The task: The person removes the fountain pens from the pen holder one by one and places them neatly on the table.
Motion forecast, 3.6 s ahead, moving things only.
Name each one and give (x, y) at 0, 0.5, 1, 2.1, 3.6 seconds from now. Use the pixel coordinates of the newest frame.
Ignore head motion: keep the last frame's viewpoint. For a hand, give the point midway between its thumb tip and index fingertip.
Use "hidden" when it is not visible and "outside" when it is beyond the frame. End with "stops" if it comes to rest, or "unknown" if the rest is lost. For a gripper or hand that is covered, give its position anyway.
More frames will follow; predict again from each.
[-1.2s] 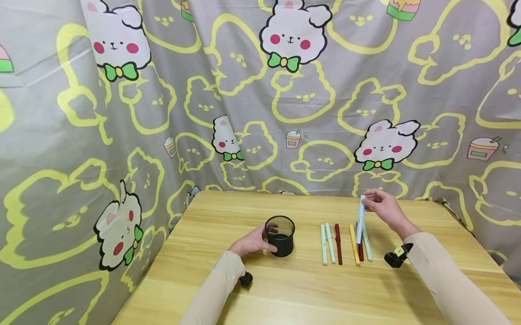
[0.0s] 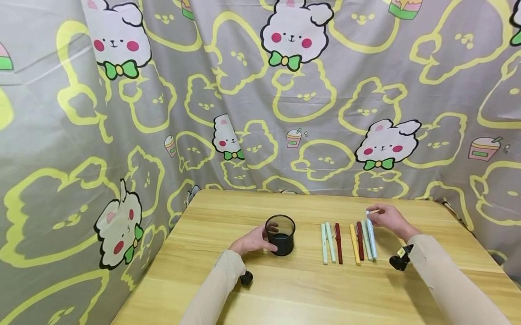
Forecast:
right hand: (369, 214) (373, 220) (377, 223) (375, 223) (377, 226)

